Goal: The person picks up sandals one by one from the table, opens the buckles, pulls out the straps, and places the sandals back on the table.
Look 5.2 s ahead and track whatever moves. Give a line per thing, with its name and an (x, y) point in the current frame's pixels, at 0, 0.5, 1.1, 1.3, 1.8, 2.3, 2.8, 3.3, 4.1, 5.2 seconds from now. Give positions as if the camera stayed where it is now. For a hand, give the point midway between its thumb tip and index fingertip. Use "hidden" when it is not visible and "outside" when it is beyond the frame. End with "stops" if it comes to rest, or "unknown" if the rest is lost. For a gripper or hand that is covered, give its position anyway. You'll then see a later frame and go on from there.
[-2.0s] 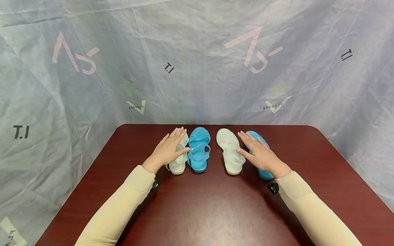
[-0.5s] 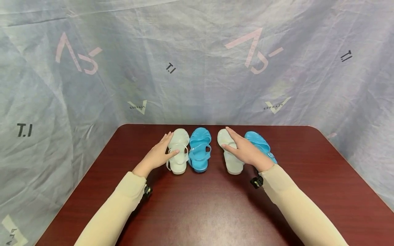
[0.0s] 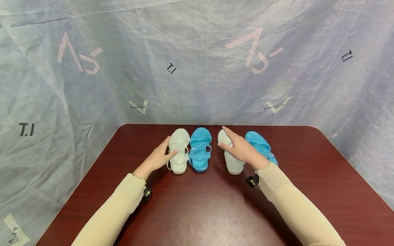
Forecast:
left hand: (174, 143) (173, 144) (172, 146) (172, 147) (172, 148) (172, 149) (171, 149) (170, 149) (171, 151) (172, 154)

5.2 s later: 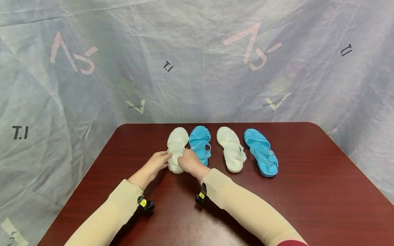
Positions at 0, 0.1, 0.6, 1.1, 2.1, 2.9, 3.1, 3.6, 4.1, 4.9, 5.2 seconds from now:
white sandal: (177, 150) (177, 150) (177, 151) (177, 151) (175, 156) (174, 160) (174, 160) (174, 163) (174, 165) (173, 168) (173, 170)
left hand: (170, 153) (171, 154) (172, 155) (171, 157) (168, 162) (168, 167) (167, 168) (167, 169) (166, 171) (166, 175) (166, 176)
right hand: (182, 154) (182, 154) (182, 154) (181, 156) (179, 162) (180, 166) (179, 167) (180, 169) (180, 171) (179, 175) (179, 177)

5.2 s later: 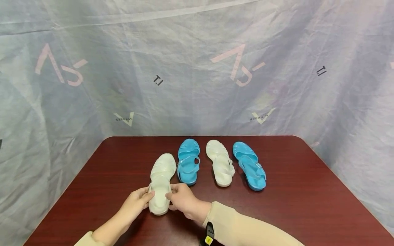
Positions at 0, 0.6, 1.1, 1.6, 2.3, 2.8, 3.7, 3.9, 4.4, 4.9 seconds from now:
left hand: (154, 190) (154, 193) (152, 194) (152, 193) (148, 200) (149, 199) (149, 197) (148, 196) (148, 194) (149, 200)
right hand: (167, 190) (167, 193) (166, 194) (166, 188) (150, 182) (147, 190) stops

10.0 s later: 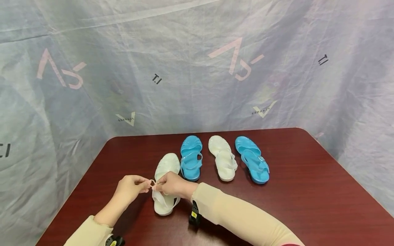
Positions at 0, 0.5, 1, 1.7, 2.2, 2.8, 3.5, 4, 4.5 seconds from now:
left hand: (150, 184) (152, 186) (153, 184) (155, 183) (154, 181) (151, 176) (150, 179) (152, 184) (156, 187)
right hand: (154, 190) (154, 190) (154, 190) (153, 191) (155, 193) (155, 193) (157, 192) (155, 183) (156, 182)

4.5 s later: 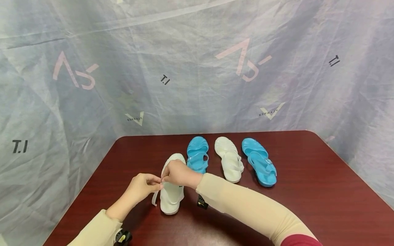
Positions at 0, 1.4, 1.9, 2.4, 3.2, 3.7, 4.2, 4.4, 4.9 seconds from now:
right hand: (162, 181) (167, 185) (167, 181) (170, 183) (174, 180) (175, 179) (177, 179) (174, 180) (166, 183)

